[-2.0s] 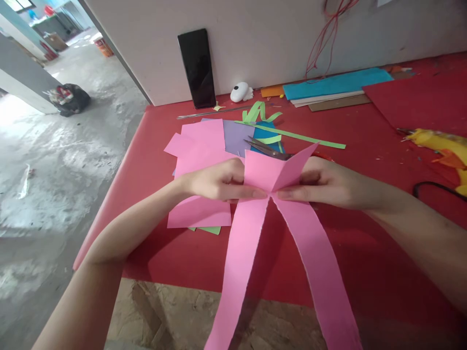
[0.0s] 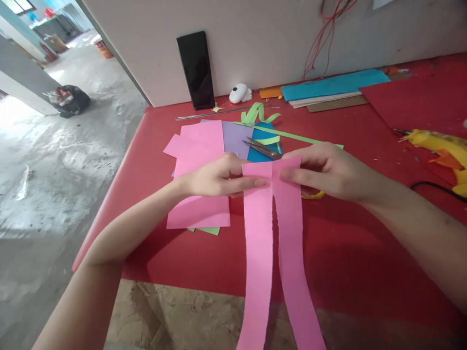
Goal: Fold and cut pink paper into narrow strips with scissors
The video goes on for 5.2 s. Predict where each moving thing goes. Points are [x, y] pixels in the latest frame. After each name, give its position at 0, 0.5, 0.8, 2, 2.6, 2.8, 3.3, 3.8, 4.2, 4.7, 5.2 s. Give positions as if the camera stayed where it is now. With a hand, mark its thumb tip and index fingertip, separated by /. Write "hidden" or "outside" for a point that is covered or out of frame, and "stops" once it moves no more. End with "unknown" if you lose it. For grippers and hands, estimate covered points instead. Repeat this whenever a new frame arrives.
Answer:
pink paper strip: [259, 251] [245, 259] [219, 258] [270, 185] [226, 127] [209, 137] [199, 144] stops
pink paper strip: [291, 253] [331, 252] [347, 249] [289, 193] [269, 188] [263, 205] [257, 208] [212, 196] [209, 204] [244, 186] [269, 186]
left hand: [274, 184]/[225, 190] [260, 190]/[223, 190] [260, 185]/[224, 184] [289, 204]/[272, 206] [223, 148]/[208, 163] [207, 150]/[195, 166] [179, 143]/[175, 138] [276, 150]/[278, 165] [288, 160]/[286, 166] [295, 207]/[299, 180] [290, 199]/[327, 175]
right hand: [273, 173]/[290, 189] [277, 181]/[306, 191] [285, 164]/[303, 181] [333, 93]/[335, 92] [312, 116]/[311, 116] [300, 131]/[299, 132] [299, 133]/[301, 135] [270, 161]/[278, 158] [276, 159]/[278, 162] [281, 173]/[294, 177] [309, 168]/[318, 174]

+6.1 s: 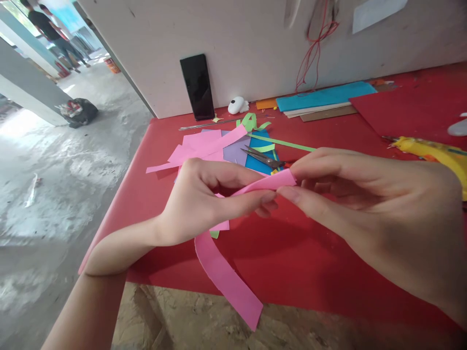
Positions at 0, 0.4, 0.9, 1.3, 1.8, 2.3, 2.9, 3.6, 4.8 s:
pink paper strip: [207, 243] [205, 239] [192, 234] [199, 228] [199, 225] [221, 218] [213, 218] [217, 215] [216, 249]
left hand: [276, 197]/[284, 202] [280, 183]/[289, 191] [271, 180]/[276, 187] [288, 183]/[294, 198] [291, 191]/[278, 209] [295, 163]/[277, 210] [297, 176]/[290, 201] [289, 180]/[290, 216] [295, 241]/[303, 295]
right hand: [277, 182]/[280, 189] [271, 178]/[270, 177] [273, 179]/[270, 177] [284, 166]/[279, 175] [284, 165]/[284, 178] [287, 157]/[284, 167] [282, 162]/[281, 171] [285, 169]/[285, 181] [273, 222]/[319, 255]

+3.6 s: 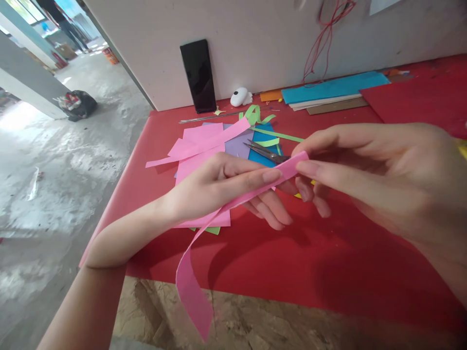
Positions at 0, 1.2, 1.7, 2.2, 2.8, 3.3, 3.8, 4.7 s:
pink paper strip: [219, 212] [218, 248] [224, 246] [222, 252] [228, 264] [225, 257] [224, 266] [227, 283]
left hand: [299, 174]/[299, 214] [305, 241]/[314, 301] [296, 240]/[343, 305] [302, 212]/[281, 261] [297, 212]/[285, 247] [296, 219]/[285, 219] [293, 222]/[282, 231] [292, 218]/[275, 229]
right hand: [294, 162]/[294, 175] [281, 220]/[330, 257] [299, 228]/[337, 252] [278, 218]/[316, 228] [287, 201]/[331, 240] [281, 211]/[370, 227] [276, 221]/[364, 233] [266, 223]/[320, 243]

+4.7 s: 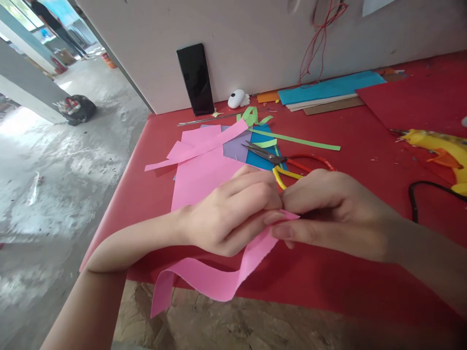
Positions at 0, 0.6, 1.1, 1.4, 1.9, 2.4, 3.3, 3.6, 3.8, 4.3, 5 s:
pink paper strip: [225, 286] [226, 292] [222, 283] [235, 279] [237, 269] [229, 265] [247, 259] [250, 250] [242, 240] [232, 242] [241, 225]
left hand: [287, 220]/[271, 231] [282, 210]/[267, 223] [283, 201]/[265, 215] [272, 176]/[254, 194] [275, 173]/[251, 191] [278, 177]/[251, 192] [285, 178]/[245, 198] [287, 169]/[284, 198] [289, 168]/[294, 190] [290, 171]/[289, 193] [291, 181]/[279, 215]
right hand: [263, 225]/[317, 244] [253, 238]/[299, 251] [256, 220]/[287, 239] [257, 193]/[282, 220] [271, 176]/[293, 204] [271, 174]/[293, 204] [276, 157]/[308, 188] [284, 146]/[314, 177] [275, 152]/[307, 183] [276, 157]/[306, 187] [300, 142]/[315, 178]

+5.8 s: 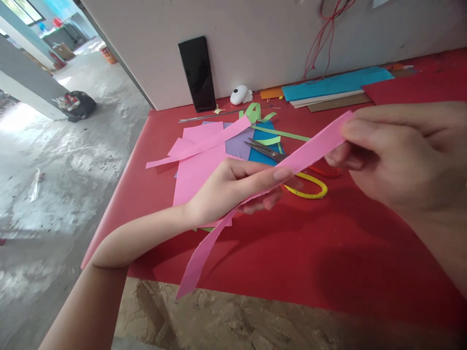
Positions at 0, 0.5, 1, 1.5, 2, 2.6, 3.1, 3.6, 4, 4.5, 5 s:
pink paper strip: [274, 175] [273, 172] [270, 181] [276, 183] [276, 193] [294, 181] [305, 177] [300, 179] [316, 189] [323, 170] [323, 163]
left hand: [306, 166]/[308, 200] [304, 165]/[285, 198] [297, 174]/[300, 200] [305, 181]/[305, 207] [298, 192]/[305, 217] [305, 185]/[290, 215] [311, 195]/[294, 215] [305, 198]/[306, 207] [303, 205]/[312, 221] [335, 189]/[308, 216] [323, 185]/[306, 214]
right hand: [327, 122]/[333, 165] [332, 117]/[333, 163] [325, 125]/[330, 168] [330, 124]/[332, 171] [290, 177]/[309, 204] [301, 161]/[330, 193] [322, 154]/[369, 185] [312, 161]/[348, 190] [315, 183]/[331, 199] [293, 173]/[315, 201] [308, 165]/[334, 188]

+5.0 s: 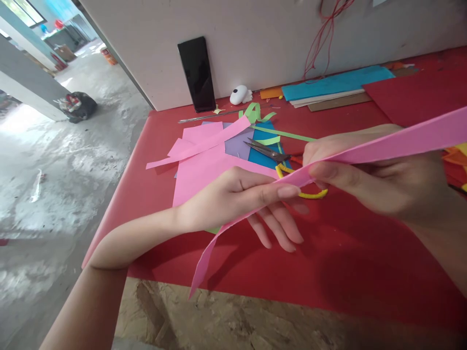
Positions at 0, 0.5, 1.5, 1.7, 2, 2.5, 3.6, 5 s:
pink paper strip: [321, 163] [321, 165] [315, 166] [316, 166] [319, 168] [319, 169] [325, 175] [329, 144]
left hand: [321, 186]/[304, 214] [296, 192]/[310, 215] [299, 175]/[301, 208] [298, 177]/[290, 214] [315, 186]/[273, 227] [335, 192]/[279, 241] [336, 203]/[304, 261] [309, 184]/[288, 228]
right hand: [305, 165]/[333, 188] [300, 167]/[324, 193] [318, 157]/[327, 184] [324, 153]/[340, 178] [319, 153]/[336, 177] [314, 155]/[340, 182] unknown

